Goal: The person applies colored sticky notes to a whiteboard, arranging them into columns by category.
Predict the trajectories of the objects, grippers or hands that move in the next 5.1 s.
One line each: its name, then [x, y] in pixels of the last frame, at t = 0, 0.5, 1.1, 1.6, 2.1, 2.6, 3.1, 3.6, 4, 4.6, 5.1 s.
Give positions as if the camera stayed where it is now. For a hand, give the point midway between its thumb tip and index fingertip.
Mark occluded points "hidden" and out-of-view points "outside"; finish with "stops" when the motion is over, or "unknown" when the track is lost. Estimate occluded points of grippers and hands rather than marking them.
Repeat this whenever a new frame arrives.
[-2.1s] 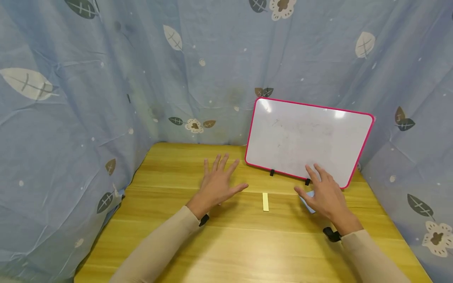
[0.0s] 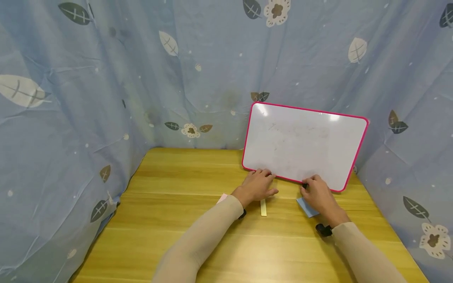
pink-framed whiteboard on a stand: [304, 147] [304, 147] [302, 147] [296, 147] [288, 147] [278, 146] [266, 146] [259, 147] [253, 148] [250, 150] [249, 151]
left hand: [275, 183] [274, 183] [272, 185] [268, 186] [260, 187] [252, 186] [242, 187] [237, 189] [232, 191] [229, 195] [228, 197]
right hand: [300, 186] [301, 186] [300, 187] [295, 188] [288, 188] [280, 187] [269, 186] [265, 187] [261, 190] [259, 192] [258, 194]

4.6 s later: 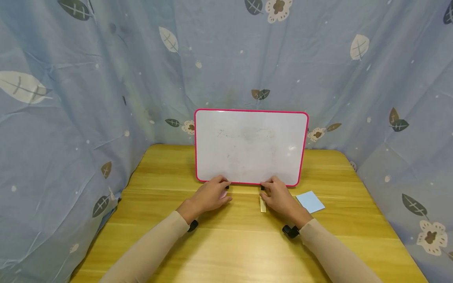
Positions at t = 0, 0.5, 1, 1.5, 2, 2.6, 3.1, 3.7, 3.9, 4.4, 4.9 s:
narrow pink sticky note pad: [224, 195] [224, 195] [224, 195] [224, 195] [224, 195] [227, 199] [232, 203] stops
left hand: [229, 192] [228, 194] [227, 195] [222, 195] [218, 200] [219, 205] [223, 208] stops
right hand: [259, 189] [258, 191] [258, 190] [259, 188] [255, 189] [247, 194] [239, 198] [230, 205] [228, 206] stops

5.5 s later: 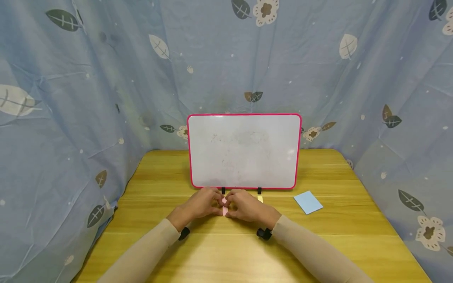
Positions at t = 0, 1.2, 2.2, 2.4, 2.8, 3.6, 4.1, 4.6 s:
right hand: [223, 212] [227, 206] [225, 214] [225, 214] [223, 212] [224, 209] [225, 203] [226, 199]

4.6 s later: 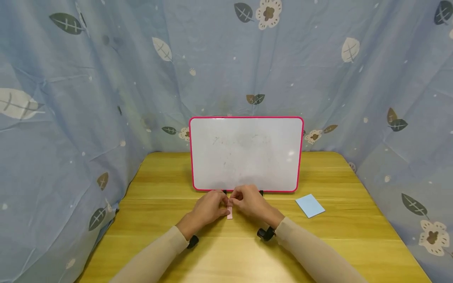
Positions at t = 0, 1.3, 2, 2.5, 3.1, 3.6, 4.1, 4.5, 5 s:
single pink sticky note strip: [230, 202] [231, 195] [233, 190] [235, 186] [234, 179] [234, 174] [233, 168] [228, 163] [226, 156]
left hand: [226, 210] [228, 211] [228, 211] [228, 212] [229, 208] [221, 185] [205, 157] [196, 135] [198, 125]
right hand: [228, 202] [231, 190] [232, 187] [233, 185] [234, 177] [234, 174] [233, 167] [229, 162] [227, 155]

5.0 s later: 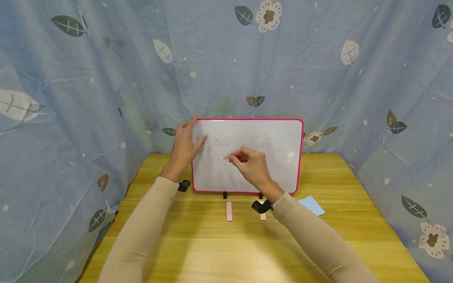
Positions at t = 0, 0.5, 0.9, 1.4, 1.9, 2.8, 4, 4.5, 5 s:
single pink sticky note strip: [226, 158] [224, 144] [220, 137] [214, 134] stops
left hand: [199, 126] [199, 125] [198, 125] [202, 122] [206, 122] [207, 124] stops
right hand: [227, 157] [224, 149] [218, 143] [212, 140] [211, 140] [211, 142] [211, 144] [211, 145] [214, 147]

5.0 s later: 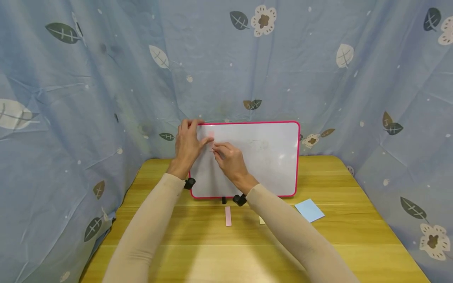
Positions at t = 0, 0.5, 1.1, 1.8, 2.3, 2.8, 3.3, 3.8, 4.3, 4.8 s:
left hand: [206, 130] [206, 131] [205, 140] [209, 155] [216, 168] [222, 186] [223, 201] [223, 211] [223, 216] [223, 217]
right hand: [211, 151] [215, 155] [220, 162] [226, 168] [228, 175] [232, 183] [233, 189] [235, 195] [234, 202] [232, 208]

